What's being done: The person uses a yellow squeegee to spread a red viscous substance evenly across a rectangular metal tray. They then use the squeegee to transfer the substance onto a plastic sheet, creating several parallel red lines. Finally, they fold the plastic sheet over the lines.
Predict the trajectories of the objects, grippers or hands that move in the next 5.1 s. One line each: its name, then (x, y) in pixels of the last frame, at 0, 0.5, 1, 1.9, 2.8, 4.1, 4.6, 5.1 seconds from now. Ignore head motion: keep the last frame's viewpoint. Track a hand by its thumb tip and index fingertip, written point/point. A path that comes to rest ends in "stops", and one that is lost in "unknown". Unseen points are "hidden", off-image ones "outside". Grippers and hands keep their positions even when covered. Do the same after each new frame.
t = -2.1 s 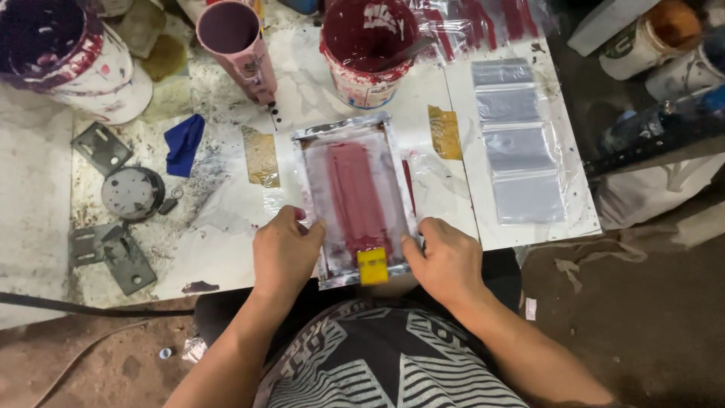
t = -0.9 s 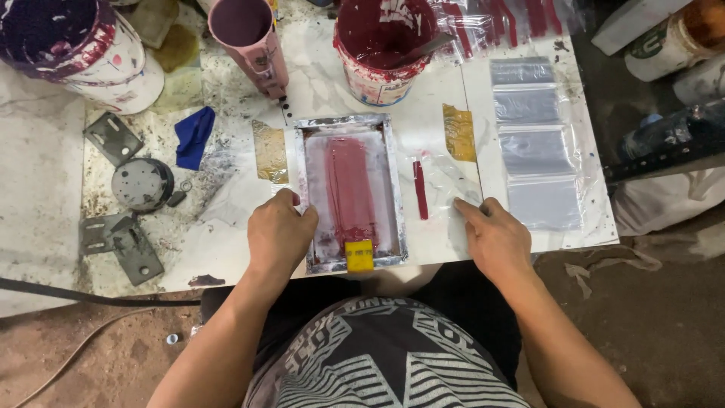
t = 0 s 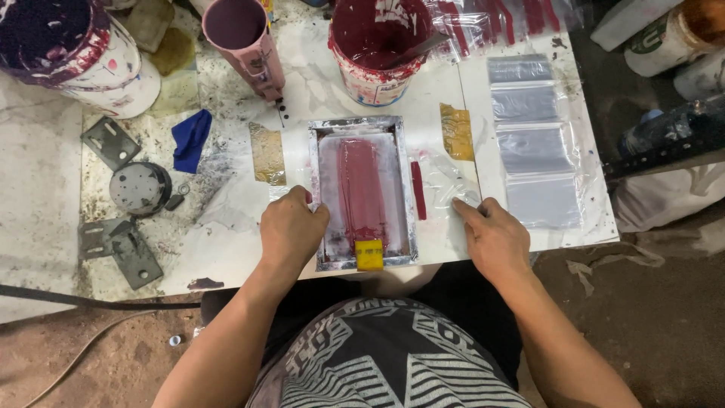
small yellow squeegee: (369, 255) (371, 253) (375, 256) (375, 254) (377, 257) (376, 257) (374, 257) (373, 237)
left hand: (317, 212)/(308, 210) (320, 211)/(310, 208) (324, 213)/(314, 212) (326, 215)/(315, 213) (325, 216)/(316, 214) (332, 216)/(313, 211) (329, 228)/(324, 194) (341, 252)/(322, 198)
right hand: (470, 217)/(454, 207) (471, 217)/(455, 205) (470, 218)/(455, 207) (470, 217)/(455, 208) (469, 217)/(453, 208) (468, 219)/(455, 206) (377, 275)/(373, 256) (376, 245)/(382, 241)

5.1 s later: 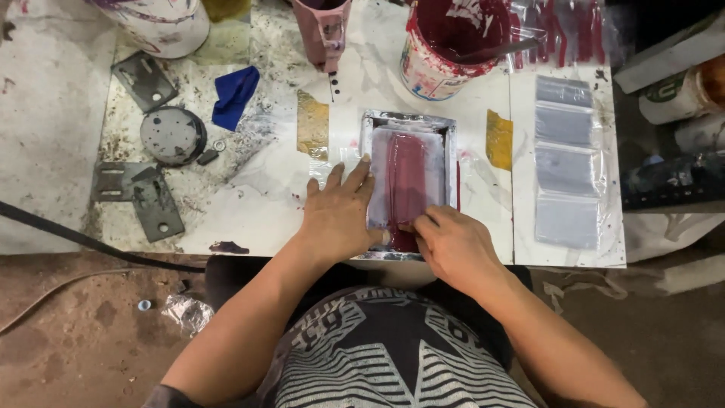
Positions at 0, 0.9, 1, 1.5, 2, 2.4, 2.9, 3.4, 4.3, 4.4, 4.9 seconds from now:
small yellow squeegee: (409, 228) (421, 160) (413, 145) (404, 233) (400, 143) (407, 237) (405, 143) (408, 244) (402, 216) (402, 238) (401, 159)
left hand: (385, 237)/(371, 180) (373, 254)/(368, 181) stops
right hand: (417, 236)/(422, 233) (429, 166)/(430, 150) (420, 154)/(422, 139) (417, 247)/(413, 243) (401, 148)/(402, 140) (421, 250)/(421, 249) (411, 149)/(411, 143) (408, 252)/(409, 249) (421, 231)/(416, 228) (420, 249)/(412, 245) (402, 164)/(403, 160)

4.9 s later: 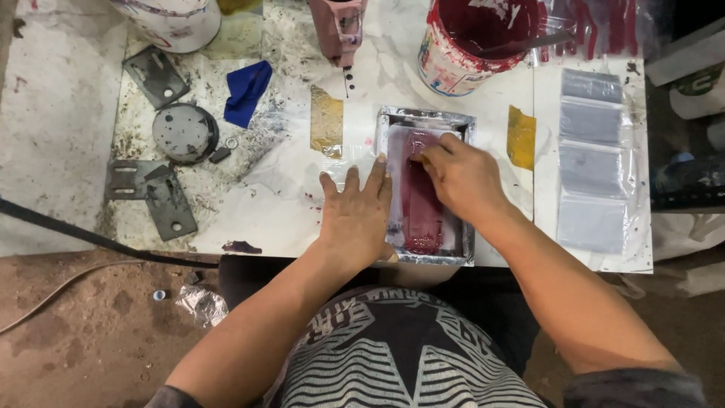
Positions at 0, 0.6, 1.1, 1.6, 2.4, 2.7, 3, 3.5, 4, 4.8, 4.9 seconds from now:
small yellow squeegee: (420, 156) (426, 190) (425, 225) (429, 141) (432, 175) (421, 138) (422, 228) (426, 136) (422, 224) (425, 235) (424, 237)
right hand: (422, 162)/(423, 159) (439, 195)/(436, 190) (441, 241)/(431, 238) (435, 153)/(435, 143) (438, 182)/(439, 170) (421, 146)/(419, 142) (438, 239)/(430, 240) (429, 142)/(431, 135) (434, 240)/(425, 241) (430, 251)/(429, 245) (429, 254)/(428, 247)

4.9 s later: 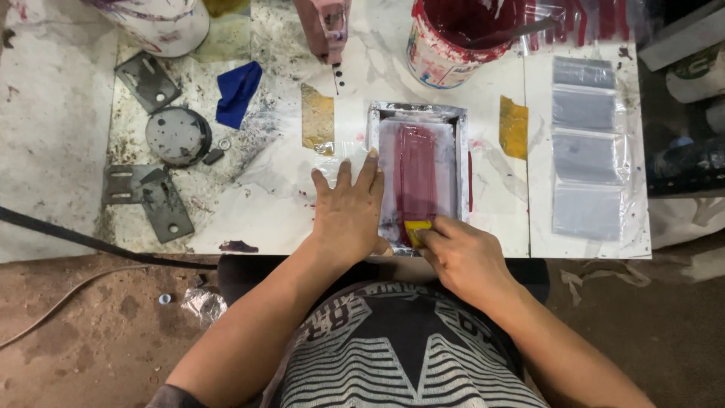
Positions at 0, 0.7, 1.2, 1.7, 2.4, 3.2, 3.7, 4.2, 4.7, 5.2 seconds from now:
rectangular metal screen frame with red ink: (418, 180) (418, 180) (418, 184) (416, 184) (362, 174) (348, 181) (350, 182) (352, 181) (356, 183) (358, 183)
small yellow squeegee: (417, 231) (420, 243) (420, 243) (421, 243) (364, 243) (349, 245) (349, 245) (352, 244) (357, 245) (359, 244)
left hand: (384, 250)/(378, 175) (379, 218)/(380, 177) (379, 182)/(363, 171) (379, 185)/(362, 187) (323, 178)/(300, 178) (303, 183)/(289, 182) (305, 185)/(291, 186) (308, 184)/(295, 186) (311, 183)/(298, 184) (314, 183)/(302, 184)
right hand: (422, 248)/(420, 241) (484, 228)/(492, 211) (513, 209)/(506, 196) (514, 211)/(505, 198) (515, 212)/(507, 199) (515, 211)/(506, 197) (515, 211)/(505, 198) (517, 210)/(510, 195) (515, 211)/(508, 195) (514, 210)/(513, 190)

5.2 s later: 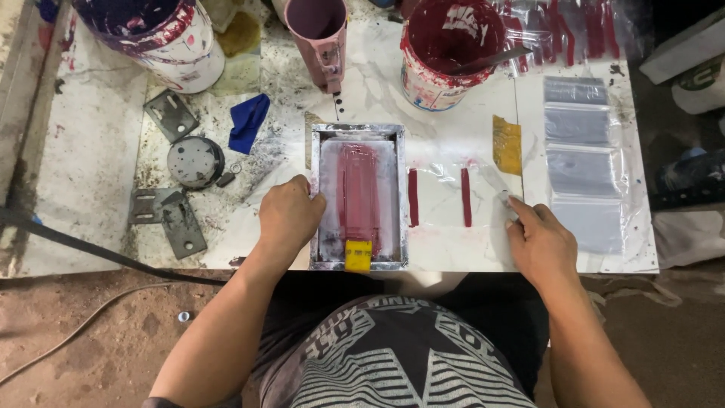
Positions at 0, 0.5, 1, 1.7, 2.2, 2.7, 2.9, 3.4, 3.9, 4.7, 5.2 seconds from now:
small yellow squeegee: (358, 256) (359, 252) (360, 252) (360, 254) (360, 251) (359, 251) (360, 250) (361, 247) (358, 237) (360, 235) (364, 138)
left hand: (317, 199)/(305, 200) (317, 197)/(306, 199) (317, 196)/(308, 199) (321, 198)/(308, 200) (317, 196)/(308, 196) (320, 198)/(308, 197) (319, 198)/(309, 196) (325, 194)/(309, 195) (331, 220)/(315, 188) (329, 209)/(312, 174) (327, 231)/(316, 192)
right hand: (511, 222)/(509, 203) (511, 222)/(508, 205) (511, 222)/(508, 206) (510, 223)/(509, 206) (510, 222)/(509, 207) (508, 221)/(509, 205) (460, 242)/(459, 222) (363, 264)/(361, 255) (358, 253)/(360, 246) (363, 244)/(363, 239) (373, 144)/(373, 136)

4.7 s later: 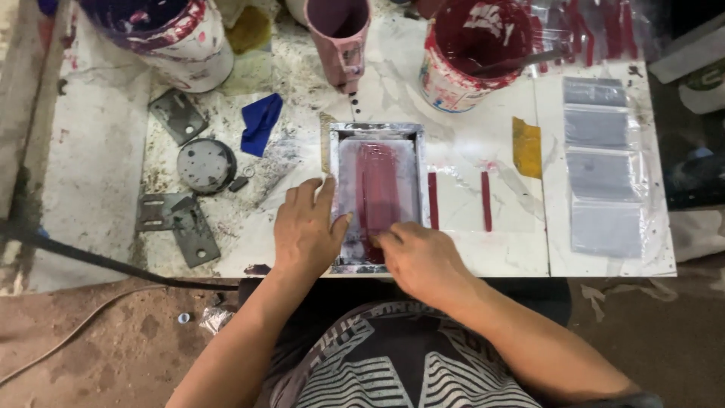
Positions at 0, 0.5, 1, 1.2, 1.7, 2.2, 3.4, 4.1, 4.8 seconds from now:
small yellow squeegee: (378, 241) (380, 141) (368, 153) (369, 220) (381, 172) (378, 232) (379, 246) (379, 148) (382, 179)
left hand: (349, 216)/(331, 181) (347, 239)/(334, 199) (346, 279)/(334, 199) stops
right hand: (384, 252)/(384, 247) (392, 148)/(392, 140) (369, 159)/(374, 160) (378, 230)/(381, 228) (389, 180)/(396, 172) (393, 244)/(394, 243) (390, 260)/(389, 265) (377, 160)/(380, 146) (387, 188)/(387, 178)

